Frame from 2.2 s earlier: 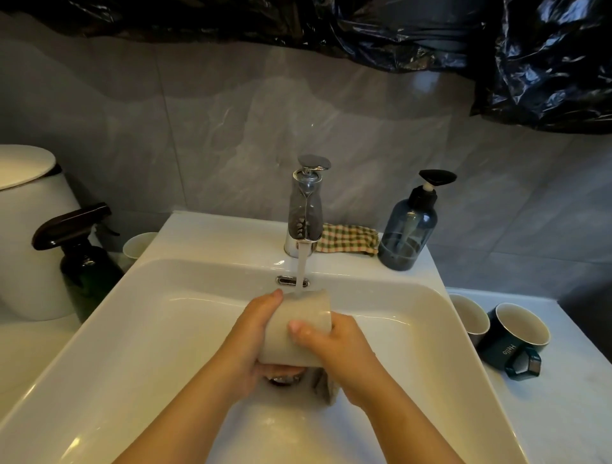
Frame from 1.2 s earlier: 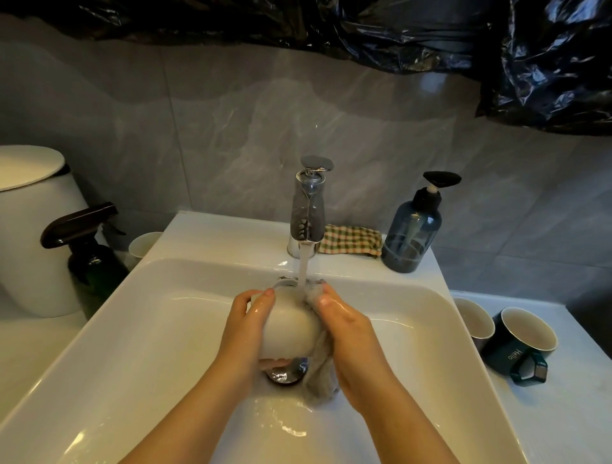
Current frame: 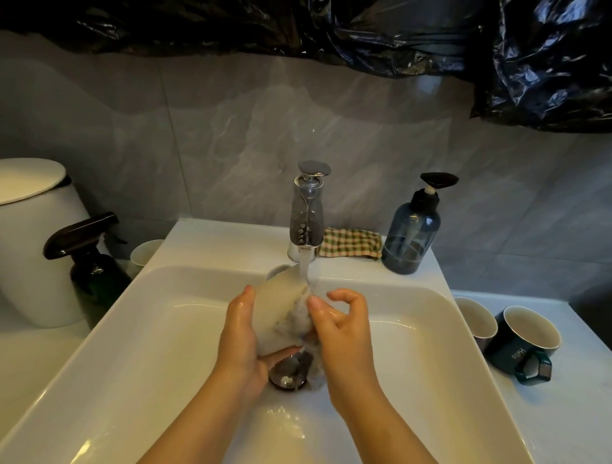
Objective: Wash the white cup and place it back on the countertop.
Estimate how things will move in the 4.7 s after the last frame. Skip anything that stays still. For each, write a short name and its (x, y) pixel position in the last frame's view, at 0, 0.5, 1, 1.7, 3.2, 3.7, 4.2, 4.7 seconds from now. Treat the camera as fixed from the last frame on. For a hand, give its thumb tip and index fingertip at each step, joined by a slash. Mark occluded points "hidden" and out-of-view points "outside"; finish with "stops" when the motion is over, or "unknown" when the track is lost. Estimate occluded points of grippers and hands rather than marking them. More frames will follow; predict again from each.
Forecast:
white mug: (281, 308) (293, 327) (307, 330) (298, 334) (301, 331) (326, 324) (296, 316) (290, 347)
grey cleaning cloth: (304, 330) (334, 323) (317, 383) (334, 371) (348, 359) (362, 363) (336, 360) (360, 389)
left hand: (252, 285)/(276, 287) (271, 288)/(289, 298) (295, 296)/(290, 287) (273, 288)/(263, 311) (257, 307)/(253, 322) (285, 291)/(282, 310) (271, 292)/(256, 323) (289, 322)/(262, 344)
right hand: (309, 297)/(315, 292) (316, 324)/(333, 289) (313, 330)/(302, 331) (345, 318)/(354, 302) (347, 329)/(342, 329) (361, 327)/(363, 336) (332, 326)/(330, 335) (345, 350)/(348, 366)

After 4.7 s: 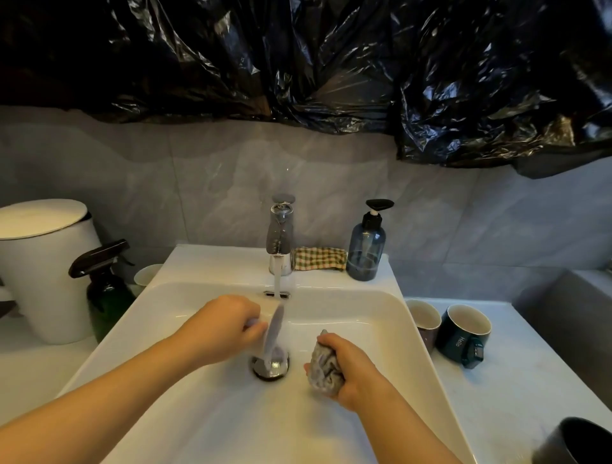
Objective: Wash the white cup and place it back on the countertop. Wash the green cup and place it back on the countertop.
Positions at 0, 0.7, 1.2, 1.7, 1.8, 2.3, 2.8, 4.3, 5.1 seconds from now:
white mug: (268, 332) (246, 335) (280, 355) (506, 362) (520, 373) (508, 391) (498, 389) stops
dark green mug: (464, 334) (464, 334) (464, 334) (464, 334) (464, 334) (464, 334) (464, 334) (425, 289) (275, 330)
grey cleaning cloth: (325, 367) (337, 391) (368, 398) (570, 426) (594, 434) (589, 432) (583, 408) (509, 366) (316, 353)
left hand: (267, 313)/(247, 328) (226, 378)/(205, 387) (265, 314)/(257, 339) (481, 338)/(503, 360) (501, 356)/(522, 375) (490, 394)/(512, 415) (475, 363)/(475, 363) (401, 275)/(407, 293) (250, 327)/(245, 340)
right hand: (313, 338)/(316, 349) (325, 357)/(336, 368) (356, 357)/(362, 374) (548, 380)/(558, 388) (569, 385)/(580, 396) (570, 389)/(565, 385) (567, 365)/(558, 361) (491, 324)/(496, 322) (314, 322)/(313, 320)

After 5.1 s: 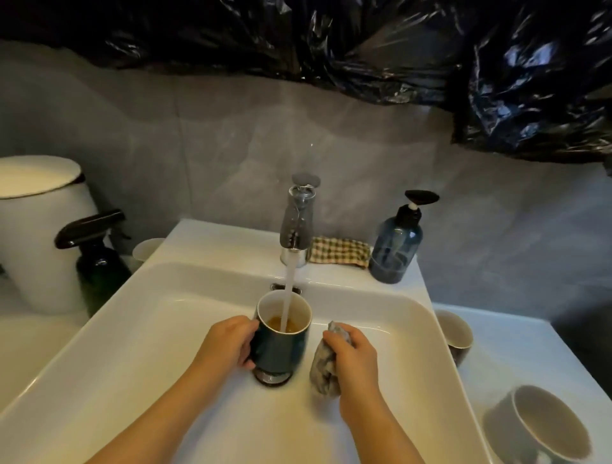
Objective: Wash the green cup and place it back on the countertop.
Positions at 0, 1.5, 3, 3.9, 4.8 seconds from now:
dark green mug: (281, 332) (289, 334) (296, 330) (269, 318) (272, 330)
grey cleaning cloth: (326, 364) (336, 380) (342, 343) (286, 318) (282, 314)
left hand: (253, 324)/(245, 342) (262, 327)/(255, 346) (267, 299)/(264, 322) (269, 302)/(268, 324) (272, 311)/(259, 335)
right hand: (327, 328)/(326, 324) (341, 342)/(333, 348) (351, 315)/(357, 329) (293, 319)/(290, 282) (275, 333)/(279, 294)

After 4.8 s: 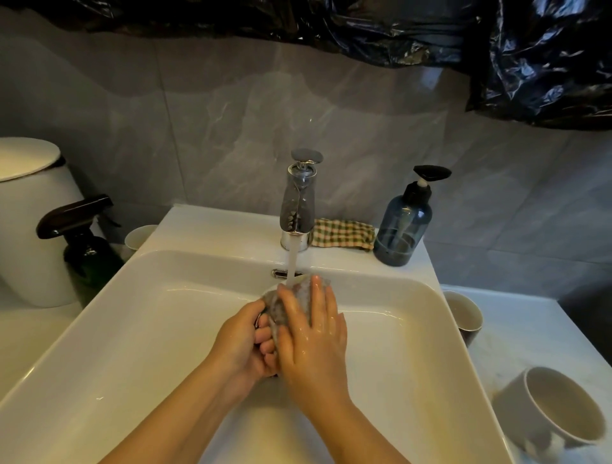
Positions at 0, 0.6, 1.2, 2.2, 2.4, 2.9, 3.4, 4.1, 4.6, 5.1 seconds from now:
dark green mug: (275, 319) (278, 328) (292, 314) (294, 333) (287, 320) (284, 322) (286, 333) (303, 306) (288, 308) (289, 308)
grey cleaning cloth: (285, 302) (290, 312) (319, 325) (332, 343) (303, 342) (305, 351) (316, 343) (323, 328) (313, 330) (311, 354)
left hand: (274, 299)/(261, 325) (273, 301)/(263, 324) (266, 296)/(253, 320) (268, 302)/(248, 326) (266, 306)/(245, 324) (250, 278)/(260, 290) (286, 293)/(289, 289) (291, 258)/(289, 272) (283, 282)/(302, 293) (291, 287)/(291, 285)
right hand: (279, 322)/(281, 281) (298, 295)/(307, 262) (323, 292)/(318, 278) (341, 313)/(337, 295) (314, 291)/(306, 272) (315, 293)/(292, 300) (314, 298)/(297, 292) (335, 286)/(314, 291) (316, 277)/(297, 282) (308, 289)/(298, 282)

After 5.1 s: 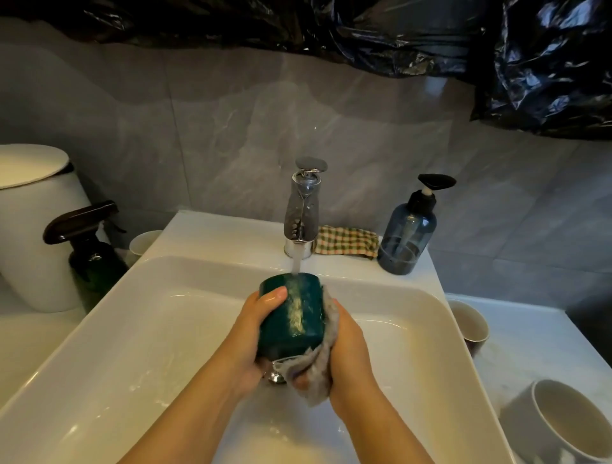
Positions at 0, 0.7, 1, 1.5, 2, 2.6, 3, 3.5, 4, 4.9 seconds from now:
dark green mug: (292, 316) (302, 312) (294, 328) (294, 315) (293, 352) (284, 344) (297, 331) (273, 313) (279, 318) (273, 324)
grey cleaning cloth: (314, 364) (314, 362) (319, 341) (311, 362) (335, 356) (325, 360) (334, 366) (328, 343) (323, 320) (312, 352)
left hand: (294, 295)/(293, 293) (311, 304)/(287, 277) (313, 314)/(304, 288) (294, 292)/(296, 284) (295, 335)/(302, 291) (302, 312)/(290, 297) (314, 323)/(300, 294) (276, 294)/(278, 298) (284, 303)/(286, 298) (286, 301)/(277, 309)
right hand: (311, 297)/(301, 290) (342, 294)/(300, 291) (307, 305)/(310, 280) (310, 318)/(302, 310) (316, 314)/(305, 311) (316, 304)/(309, 309) (344, 300)/(324, 309) (321, 320)/(315, 295) (330, 290)/(317, 285) (306, 314)/(320, 312)

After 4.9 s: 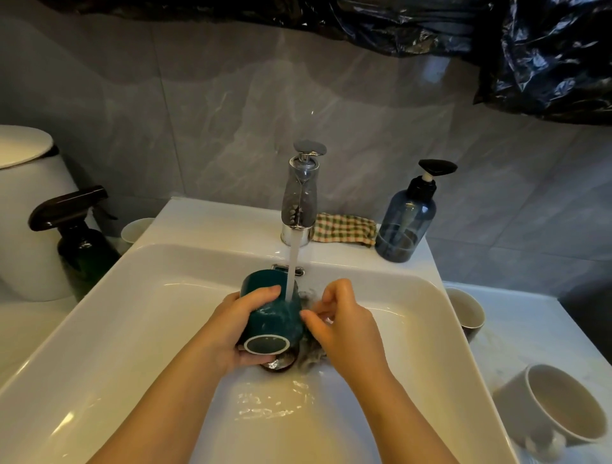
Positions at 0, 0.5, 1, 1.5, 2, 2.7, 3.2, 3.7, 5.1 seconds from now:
dark green mug: (271, 312) (271, 308) (285, 311) (280, 308) (273, 302) (271, 291) (280, 300) (281, 308) (287, 309)
grey cleaning cloth: (311, 340) (318, 324) (325, 301) (320, 299) (313, 295) (310, 308) (318, 310) (319, 301) (330, 305)
left hand: (284, 289)/(274, 297) (281, 287)/(270, 290) (294, 301)/(288, 275) (293, 302)/(287, 268) (284, 293)/(279, 267) (288, 287)/(264, 257) (295, 293)/(268, 264) (288, 285)/(274, 272) (291, 291)/(282, 288)
right hand: (305, 301)/(319, 300) (333, 290)/(323, 292) (330, 275)/(314, 279) (328, 271)/(312, 278) (312, 283)/(310, 268) (305, 284)/(307, 270) (312, 287)/(306, 273) (322, 273)/(317, 270) (331, 280)/(316, 290)

